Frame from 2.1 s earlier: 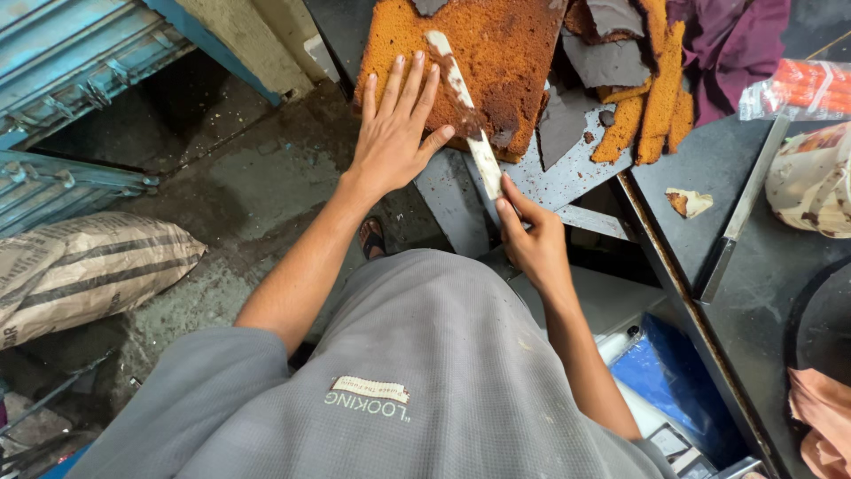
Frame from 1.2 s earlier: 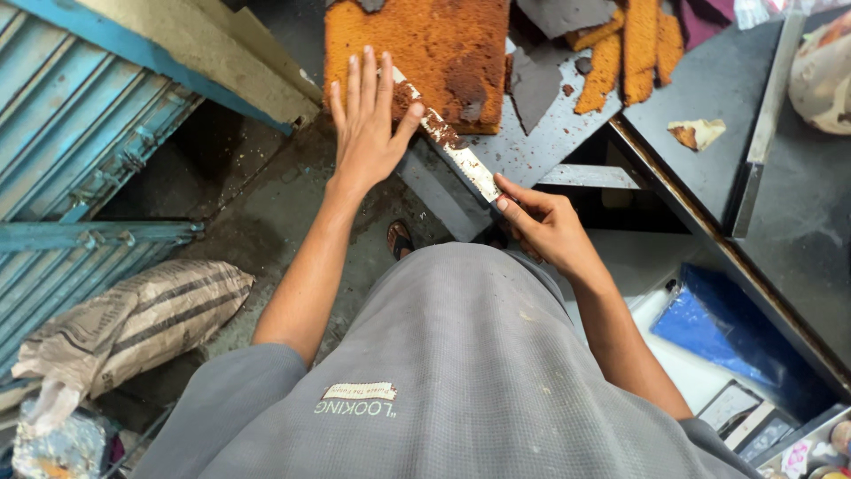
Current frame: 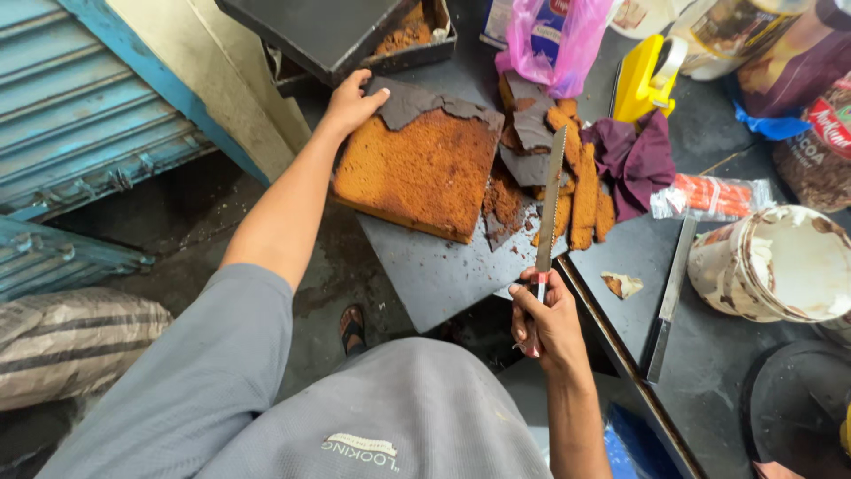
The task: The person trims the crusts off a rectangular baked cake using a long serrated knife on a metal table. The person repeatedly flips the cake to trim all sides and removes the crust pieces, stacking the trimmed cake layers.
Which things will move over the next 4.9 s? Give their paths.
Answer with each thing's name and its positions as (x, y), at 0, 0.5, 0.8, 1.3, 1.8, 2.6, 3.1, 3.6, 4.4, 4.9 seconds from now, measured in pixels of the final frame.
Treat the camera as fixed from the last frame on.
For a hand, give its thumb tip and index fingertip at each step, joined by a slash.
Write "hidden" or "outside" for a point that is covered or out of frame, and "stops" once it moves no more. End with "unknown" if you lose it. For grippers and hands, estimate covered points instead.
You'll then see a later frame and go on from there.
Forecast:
square orange-brown cake: (419, 160) (429, 181) (427, 162) (435, 177) stops
long serrated knife: (547, 233) (503, 225) (528, 132) (494, 221) (429, 243) (408, 240) (396, 241) (492, 180) (392, 238) (458, 207)
dark cake crust sheet: (415, 104) (390, 144) (373, 165) (407, 209) (407, 212) (407, 212) (407, 212) (485, 144) (453, 191) (453, 191)
left hand: (387, 91)/(368, 70) (380, 142)/(363, 125) (353, 160)/(341, 152) (401, 210)/(370, 181) (373, 177)/(354, 160) (369, 166)/(354, 149) (374, 168)/(356, 149) (361, 169)/(348, 149) (363, 173)/(346, 154) (356, 171)/(343, 153)
right hand: (514, 290)/(525, 279) (484, 271)/(487, 262) (500, 180)/(505, 172) (485, 263)/(504, 250) (441, 288)/(454, 266) (416, 285)/(424, 256) (405, 283)/(413, 253) (490, 229)/(503, 202) (412, 290)/(418, 260) (462, 265)/(472, 239)

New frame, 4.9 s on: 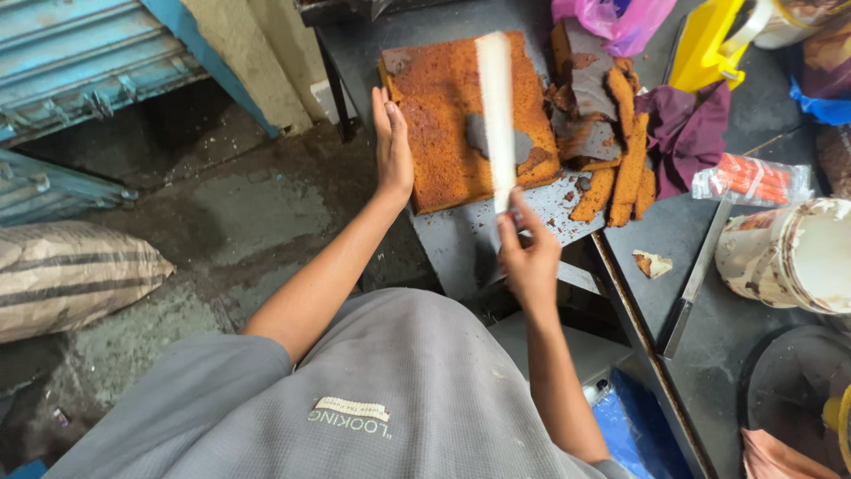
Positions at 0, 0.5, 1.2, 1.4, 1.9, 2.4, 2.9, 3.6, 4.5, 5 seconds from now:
square orange-brown cake: (468, 120) (457, 126) (441, 120) (426, 128) (453, 125) (458, 126) (461, 118) (467, 118) (457, 125) (455, 127)
long serrated knife: (501, 157) (585, 174) (555, 107) (538, 92) (538, 173) (554, 172) (555, 185) (534, 174) (501, 184) (486, 191)
left hand: (392, 108)/(372, 87) (404, 64)/(369, 75) (379, 83)/(363, 81) (347, 130)/(355, 137) (368, 142)/(346, 129) (446, 146)/(402, 94) (487, 160)/(472, 110) (488, 160)/(471, 110) (408, 140)/(370, 114) (409, 145)/(370, 115)
right hand: (500, 220)/(511, 192) (579, 226)/(603, 197) (526, 152)/(536, 155) (518, 148)/(528, 142) (542, 222)/(551, 204) (557, 213)/(569, 190) (562, 231)/(570, 209) (540, 214)/(551, 193) (509, 222)/(521, 198) (494, 239)/(504, 213)

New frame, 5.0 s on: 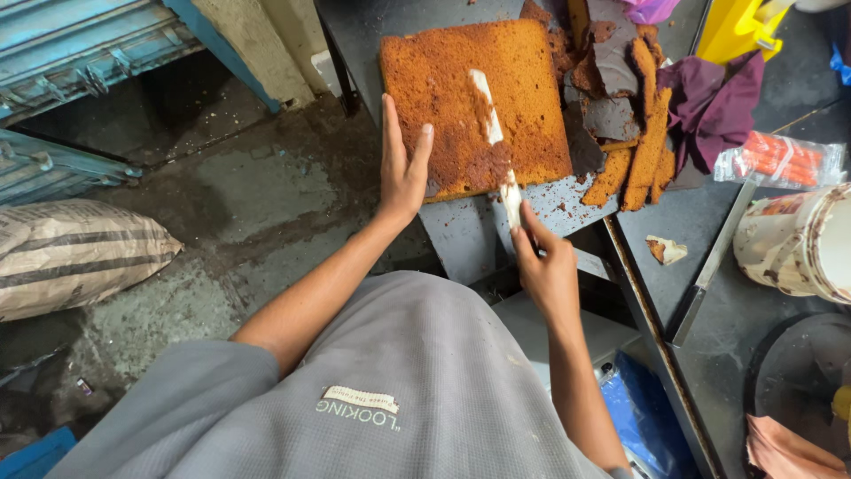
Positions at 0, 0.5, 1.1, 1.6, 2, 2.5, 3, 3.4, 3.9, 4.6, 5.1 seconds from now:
square orange-brown cake: (476, 109) (474, 109) (486, 108) (478, 104) (479, 100) (478, 90) (465, 101) (466, 100) (464, 103) (477, 96) (493, 77)
long serrated knife: (507, 180) (493, 202) (480, 188) (457, 173) (444, 165) (445, 183) (593, 127) (455, 177) (478, 161) (590, 138) (590, 138)
purple cloth: (711, 106) (711, 106) (711, 106) (711, 106) (711, 106) (711, 106) (711, 106) (711, 106) (711, 106) (718, 73) (699, 101)
left hand: (427, 130)/(385, 95) (419, 128)/(385, 96) (428, 160)/(399, 125) (425, 156)/(397, 123) (430, 157)/(399, 123) (434, 153)/(403, 119) (418, 146)/(391, 106) (393, 126)/(378, 107) (406, 127)/(378, 104) (438, 146)/(387, 108) (444, 137)/(396, 101)
right hand: (514, 230)/(525, 203) (505, 252)/(514, 227) (489, 236)/(499, 209) (466, 220)/(478, 191) (453, 220)/(464, 190) (450, 238)/(461, 204) (564, 189)/(582, 159) (475, 223)/(478, 193) (505, 210)/(507, 181) (736, 45)/(795, 33) (742, 64)/(738, 66)

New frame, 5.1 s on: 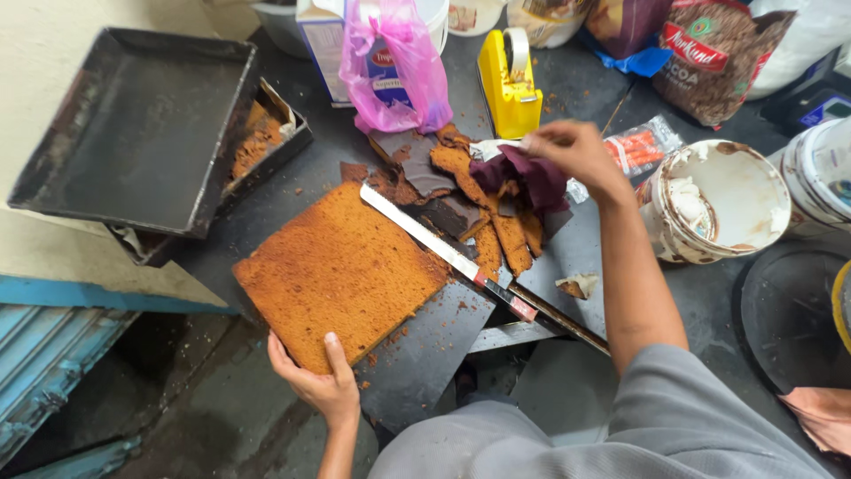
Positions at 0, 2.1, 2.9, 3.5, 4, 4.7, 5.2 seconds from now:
purple cloth: (524, 176) (537, 135) (717, 40) (663, 121) stops
yellow tape dispenser: (509, 82) (519, 64) (531, 66) stops
clear packet of orange sticks: (636, 149) (636, 149) (636, 149) (625, 166) (632, 163) stops
pink plastic bag: (394, 72) (394, 72) (394, 72) (394, 72) (394, 72) (394, 72) (399, 50)
left hand: (331, 337)/(271, 335) (334, 331)/(279, 328) (331, 330)/(281, 325) (333, 332)/(283, 330) (328, 336)/(280, 333) (334, 331)/(286, 329) (340, 328)/(292, 326)
right hand: (530, 148)/(532, 141) (558, 141)/(580, 83) (806, 21)/outside (628, 167)/(629, 134) (515, 161)/(515, 141) (488, 167)/(502, 145) (402, 92)/(434, 51)

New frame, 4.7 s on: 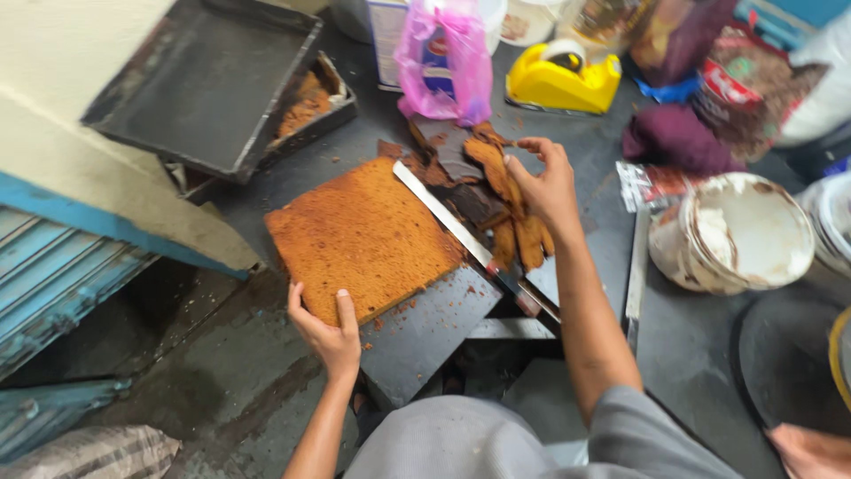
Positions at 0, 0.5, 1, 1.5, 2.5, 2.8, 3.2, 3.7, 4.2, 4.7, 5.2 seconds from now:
pink plastic bag: (445, 64) (438, 41) (421, 35) (376, 39) (383, 78) stops
long cake block with dark top: (452, 162) (452, 162) (452, 162) (452, 162) (452, 162) (467, 152) (469, 126) (556, 94) (627, 131) (579, 167) (579, 167)
blue and white carton: (394, 47) (394, 47) (368, 7) (343, 8) (345, 40) (345, 40) (345, 40) hidden hidden hidden hidden
left hand: (343, 293)/(299, 284) (349, 290)/(304, 282) (347, 283)/(303, 275) (353, 285)/(312, 276) (357, 292)/(315, 283) (361, 291)/(319, 281) (357, 290)/(317, 282) (356, 290)/(317, 281) (356, 287)/(316, 279) (352, 284)/(304, 278) (334, 253)/(280, 263)
right hand: (507, 158)/(523, 140) (434, 83)/(468, 49) (414, 76)/(445, 31) (374, 58)/(397, 34) (466, 168)/(477, 142) (440, 132)/(459, 92) (449, 119)/(455, 70) (575, 61)/outside (603, 100)/(623, 51) (507, 167)/(520, 129) (504, 265)/(495, 234)

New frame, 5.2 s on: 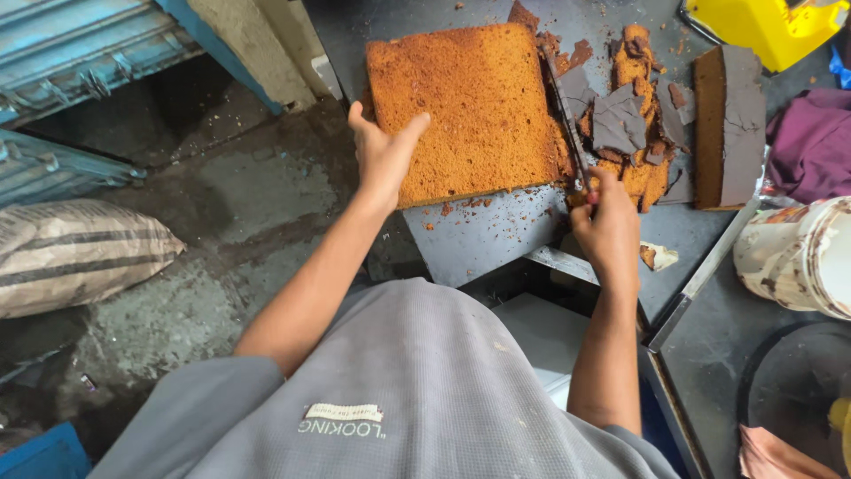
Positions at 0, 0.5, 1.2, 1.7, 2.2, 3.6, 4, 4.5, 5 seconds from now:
square orange-brown cake: (465, 114) (487, 118) (439, 99) (74, 109) (65, 171) (487, 111) (511, 139) (517, 131) (466, 117)
long serrated knife: (576, 146) (595, 170) (596, 221) (441, 239) (512, 137) (612, 152) (669, 162) (647, 167) (626, 172)
pile of cake trimmings: (625, 126) (625, 126) (625, 126) (625, 126) (595, 129) (637, 126) stops
left hand: (420, 116)/(358, 104) (477, 86)/(444, 85) (364, 82)/(418, 67) outside/(67, 24) outside/(42, 92) (482, 128)/(440, 71) (474, 165)/(429, 109) (492, 140)/(448, 113) (427, 109)/(404, 85)
right hand: (584, 207)/(594, 171) (586, 219)/(607, 200) (589, 248)/(583, 254) (458, 252)/(458, 244) (513, 142)/(517, 135) (612, 175)/(620, 176) (651, 196)/(652, 198) (635, 196)/(639, 199) (600, 214)/(617, 202)

